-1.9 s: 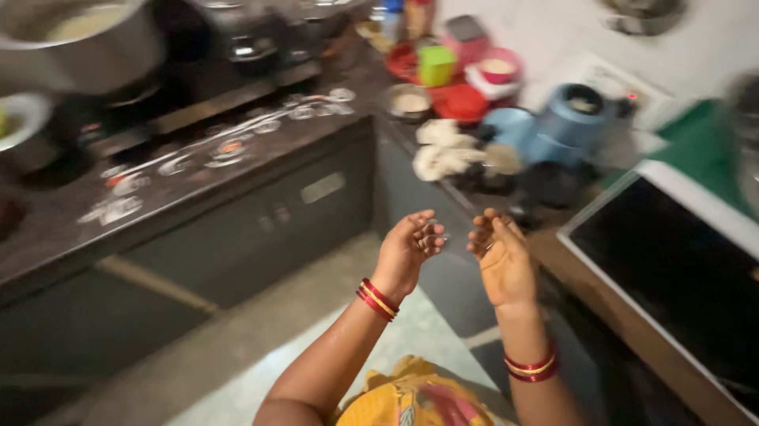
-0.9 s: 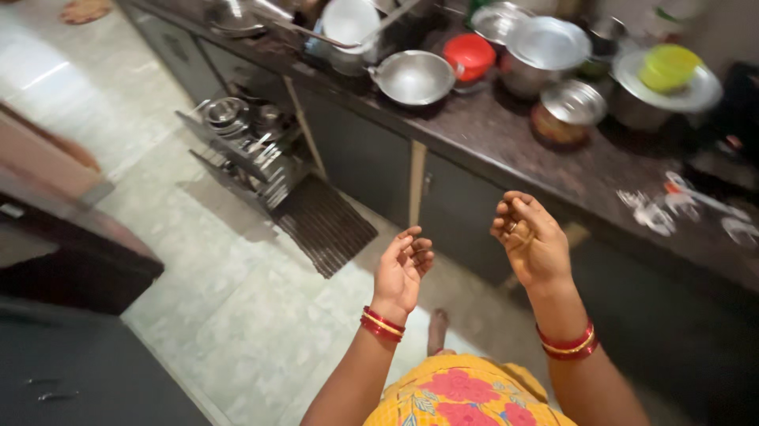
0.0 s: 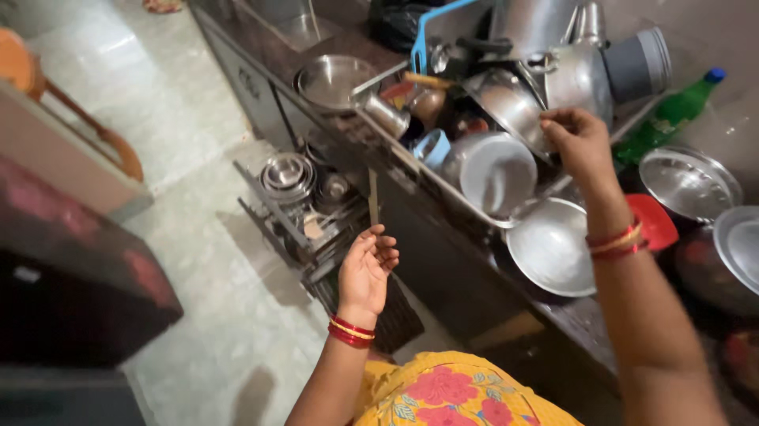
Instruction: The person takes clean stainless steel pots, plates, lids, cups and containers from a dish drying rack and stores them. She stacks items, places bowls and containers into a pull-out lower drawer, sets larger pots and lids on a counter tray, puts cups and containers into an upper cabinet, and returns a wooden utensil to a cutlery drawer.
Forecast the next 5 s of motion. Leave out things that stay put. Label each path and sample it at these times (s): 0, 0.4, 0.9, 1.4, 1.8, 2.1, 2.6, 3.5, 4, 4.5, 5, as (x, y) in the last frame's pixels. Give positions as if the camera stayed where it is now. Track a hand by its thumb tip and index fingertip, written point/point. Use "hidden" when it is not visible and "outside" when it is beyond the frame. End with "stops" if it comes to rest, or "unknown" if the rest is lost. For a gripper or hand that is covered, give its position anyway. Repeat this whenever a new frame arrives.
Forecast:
large two-handled aluminium kadai: (576, 83) (571, 75) (578, 68) (619, 29) (482, 42) (471, 37) (508, 34) (650, 325) (624, 328) (613, 320) (613, 320)
small two-handled aluminium kadai: (557, 246) (557, 246) (557, 246) (557, 246) (557, 246) (557, 246) (567, 244) outside (656, 318) (640, 314) (628, 313)
left hand: (369, 238)/(379, 228) (349, 150)/(360, 145) (388, 89)/(400, 87) (433, 67)/(446, 66) (429, 62)/(449, 71) (424, 65)/(441, 73) (452, 71)/(470, 77) (590, 326)/(595, 332) (593, 353)/(598, 351) (562, 318)/(567, 304) (467, 109)/(480, 95)
right hand: (548, 123)/(547, 118) (538, 74)/(542, 65) (572, 63)/(568, 55) (650, 24)/(654, 5) (547, 60)/(564, 50) (578, 156)/(605, 149) (519, 266)/(522, 262) outside (608, 315)/(615, 314) (585, 300)/(594, 306) (535, 128)/(550, 126)

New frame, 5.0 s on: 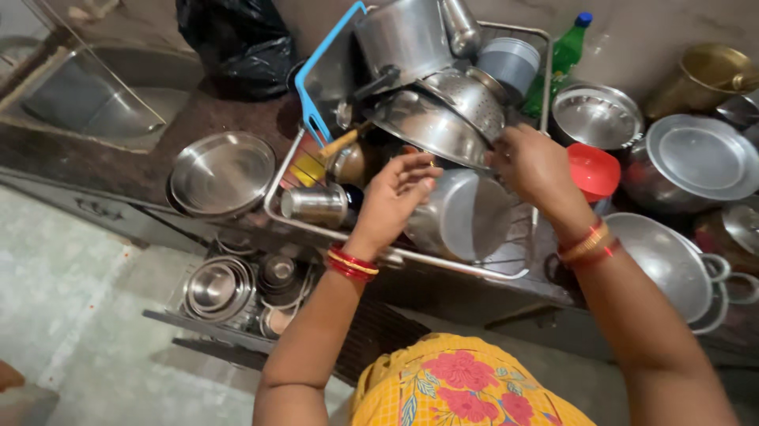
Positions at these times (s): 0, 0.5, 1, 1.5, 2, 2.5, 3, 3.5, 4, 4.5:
perforated steel colander: (468, 101) (466, 98) (510, 70) (694, 210) (660, 262) (650, 260) stops
wide steel basin: (429, 128) (429, 128) (429, 128) (441, 132) (473, 91) (468, 69) (714, 209) outside outside outside
left hand: (431, 185)/(433, 160) (388, 164)/(392, 145) (413, 170)/(409, 146) (429, 132)/(442, 105) (407, 98)/(422, 60) (400, 76)/(398, 52) (594, 214)/(597, 220) outside outside outside
right hand: (492, 158)/(504, 149) (475, 134)/(483, 123) (575, 75)/(583, 79) outside (733, 312)/(724, 326) (623, 233)/(659, 219) (750, 379)/outside outside outside outside

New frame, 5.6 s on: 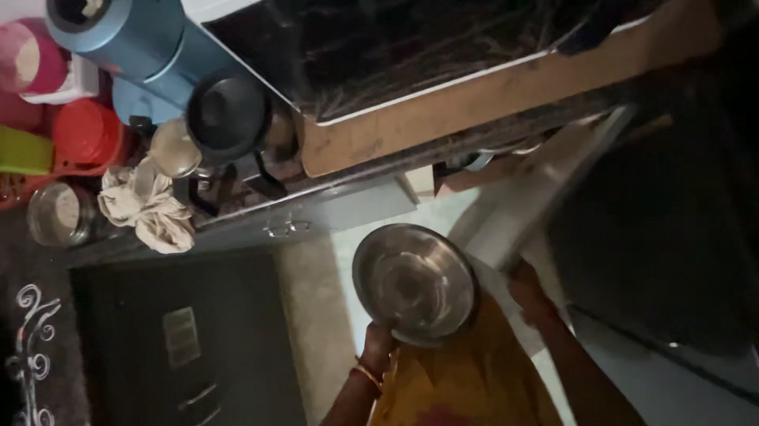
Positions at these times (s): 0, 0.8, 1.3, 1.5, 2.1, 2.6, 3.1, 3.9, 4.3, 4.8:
wide steel basin: (414, 284) (512, 144) hidden hidden hidden hidden hidden hidden hidden hidden
grey cabinet door: (551, 195) (577, 211) (543, 190) (539, 154) (457, 203) hidden hidden hidden hidden hidden
left hand: (393, 314)/(401, 313) (476, 160)/(475, 156) (444, 272)/(454, 264) (391, 322)/(392, 317) (351, 398)/(351, 385) outside outside outside outside outside
right hand: (500, 258)/(505, 260) (564, 293)/(575, 280) (495, 267)/(498, 257) (458, 226)/(462, 209) (414, 267)/(410, 253) outside outside outside outside outside

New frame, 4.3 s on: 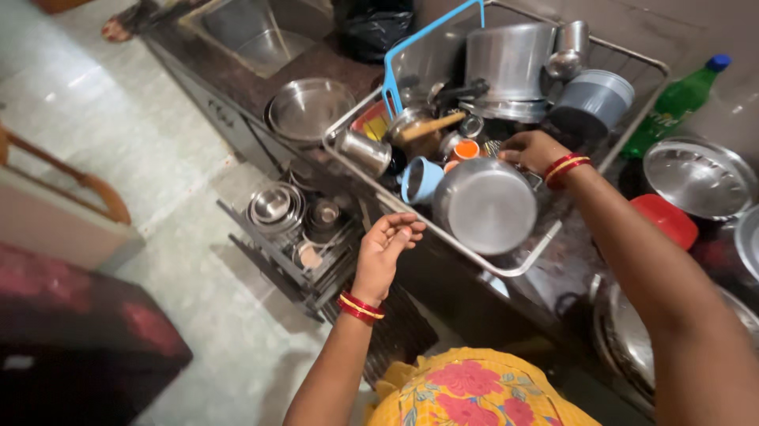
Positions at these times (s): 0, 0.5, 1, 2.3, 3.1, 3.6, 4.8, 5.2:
round aluminium pot: (486, 206) (483, 205) (545, 151) (726, 328) (732, 333) stops
pressure cooker body: (508, 62) (508, 62) (508, 62) (503, 60) (503, 66) (505, 16) outside outside
left hand: (406, 228)/(413, 216) (406, 171)/(410, 162) (413, 174)/(416, 165) (486, 111)/(483, 101) (466, 92)/(465, 97) (475, 70)/(459, 70) outside outside
right hand: (503, 155)/(505, 148) (492, 158)/(486, 159) (601, 104)/(597, 112) (672, 338)/(723, 317) (632, 294)/(660, 282) (600, 260)/(625, 248) outside outside

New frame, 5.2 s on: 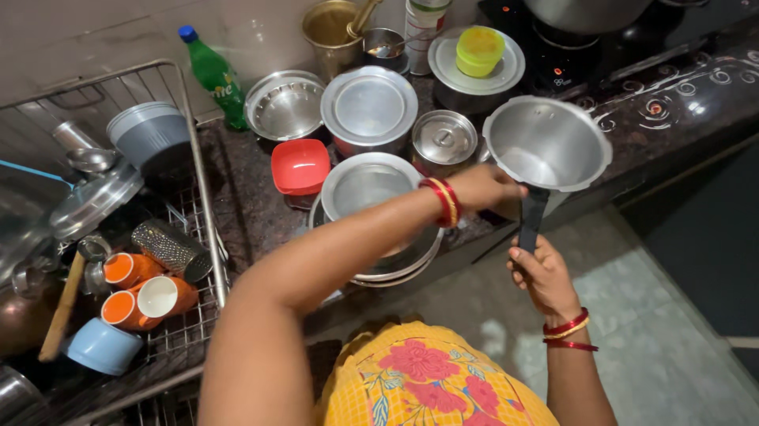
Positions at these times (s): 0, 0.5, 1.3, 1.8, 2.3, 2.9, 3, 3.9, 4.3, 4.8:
pressure cooker body: (543, 148) (529, 161) hidden hidden hidden hidden (514, 168) stops
pressure cooker lid: (95, 201) (95, 201) (80, 206) (93, 196) outside outside (56, 250) (554, 129) (534, 143) (527, 157)
left hand: (523, 190)/(511, 192) (252, 108)/(259, 104) (122, 181)/(118, 174) (120, 168)/(111, 160) outside outside (43, 176)/(49, 175) (458, 202)/(460, 185) (437, 219)/(428, 197) (375, 238)/(361, 215)
right hand: (515, 251)/(515, 245) (509, 254)/(510, 251) (268, 265)/(273, 214) (239, 268)/(247, 226) (172, 288)/(172, 244) (170, 260)/(141, 212) (212, 258)/(190, 215) (558, 204)/(563, 202) (542, 204)/(541, 202) (533, 197)/(549, 174)

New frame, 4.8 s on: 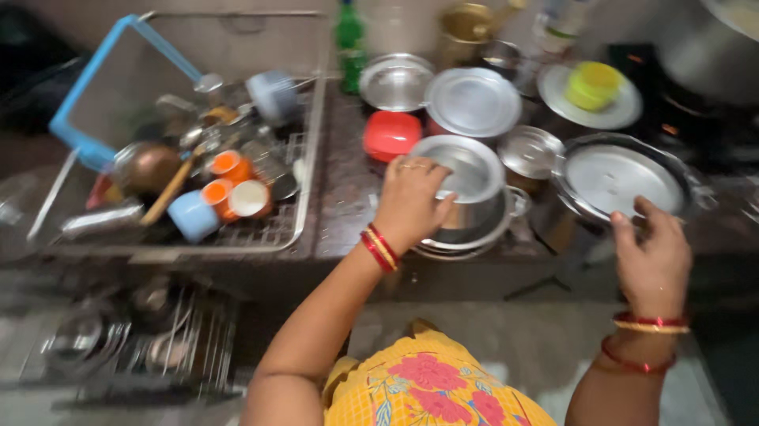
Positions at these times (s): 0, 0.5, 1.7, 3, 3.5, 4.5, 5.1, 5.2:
small copper-bottomed steel bowl: (148, 169) (148, 169) (136, 160) (105, 87) (173, 101) (102, 109) stops
plain steel tumbler: (103, 221) (103, 221) (125, 217) (107, 135) (110, 130) (109, 174) stops
black and gold patterned tumbler: (270, 169) (270, 169) (270, 169) (270, 169) (270, 169) (282, 178) (262, 141) (257, 129)
left hand: (453, 198)/(449, 173) (239, 176)/(228, 158) (118, 211)/(117, 202) (120, 156)/(125, 124) (118, 163)/(95, 108) (124, 195)/(80, 164) stops
right hand: (613, 218)/(637, 204) (301, 176)/(307, 148) (140, 186)/(149, 133) (242, 124)/(230, 98) (288, 119)/(280, 104) (260, 180)/(271, 134) (245, 146)/(263, 131) (242, 130)/(261, 113)

